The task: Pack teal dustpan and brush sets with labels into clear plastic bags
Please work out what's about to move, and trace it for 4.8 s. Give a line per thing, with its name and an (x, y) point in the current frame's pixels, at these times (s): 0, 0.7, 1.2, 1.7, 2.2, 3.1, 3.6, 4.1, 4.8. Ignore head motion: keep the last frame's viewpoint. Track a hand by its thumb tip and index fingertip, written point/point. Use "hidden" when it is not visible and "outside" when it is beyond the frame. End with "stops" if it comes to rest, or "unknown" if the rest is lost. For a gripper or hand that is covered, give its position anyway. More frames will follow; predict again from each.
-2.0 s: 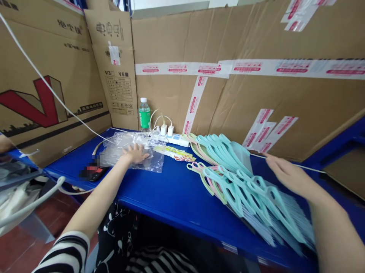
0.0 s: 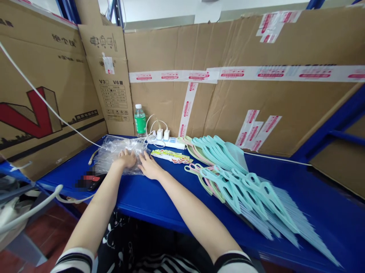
right hand: (137, 167)/(138, 155) (132, 170)/(137, 158) (138, 165)/(139, 153) (144, 154)/(141, 148) (166, 163)/(165, 167) (163, 179)/(160, 180) (160, 182)/(157, 183) (156, 184)/(158, 185) (151, 187)/(158, 185)

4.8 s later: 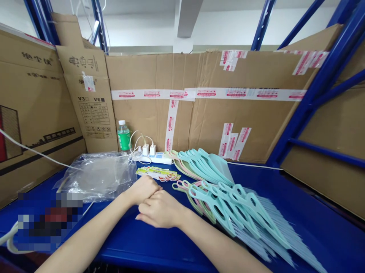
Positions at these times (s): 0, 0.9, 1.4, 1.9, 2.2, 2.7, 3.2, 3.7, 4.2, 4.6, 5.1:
right hand: (134, 218)/(144, 214) (136, 218)/(144, 215) (133, 221)/(143, 214) (135, 220)/(142, 215) (144, 213)/(144, 216) (141, 214)/(144, 215) (135, 221)/(144, 217) (132, 226)/(144, 215) (133, 221)/(142, 215) (144, 213)/(143, 216) (144, 214)/(144, 217)

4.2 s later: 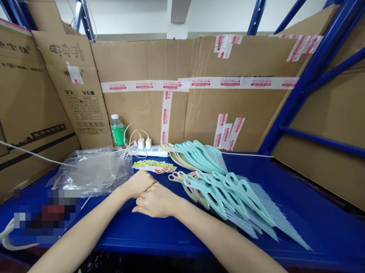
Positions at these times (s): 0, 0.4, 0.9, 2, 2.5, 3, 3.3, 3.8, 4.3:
right hand: (130, 213)/(139, 207) (141, 204)/(140, 207) (141, 206)/(141, 209) (128, 218)/(140, 210) (132, 213)/(141, 210) (142, 205)/(141, 210) (129, 219)/(140, 209) (131, 215)/(139, 208) (131, 216)/(139, 208)

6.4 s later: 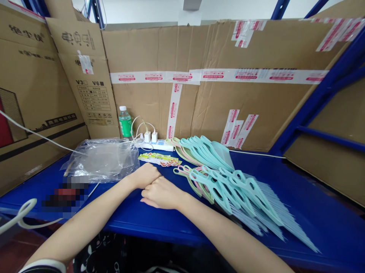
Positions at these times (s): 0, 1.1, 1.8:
left hand: (159, 179)/(154, 184) (158, 172)/(151, 178) (173, 183)/(182, 176)
right hand: (141, 202)/(147, 199) (143, 197)/(149, 196) (224, 185)/(220, 166)

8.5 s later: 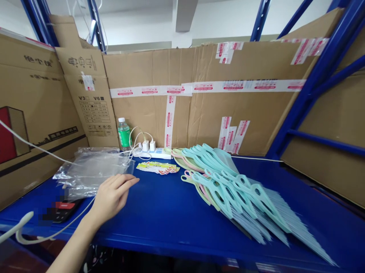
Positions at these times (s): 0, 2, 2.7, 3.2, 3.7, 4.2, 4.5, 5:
left hand: (126, 183)/(139, 181) (155, 186)/(160, 190) (154, 188)/(157, 193) (152, 187)/(159, 190) stops

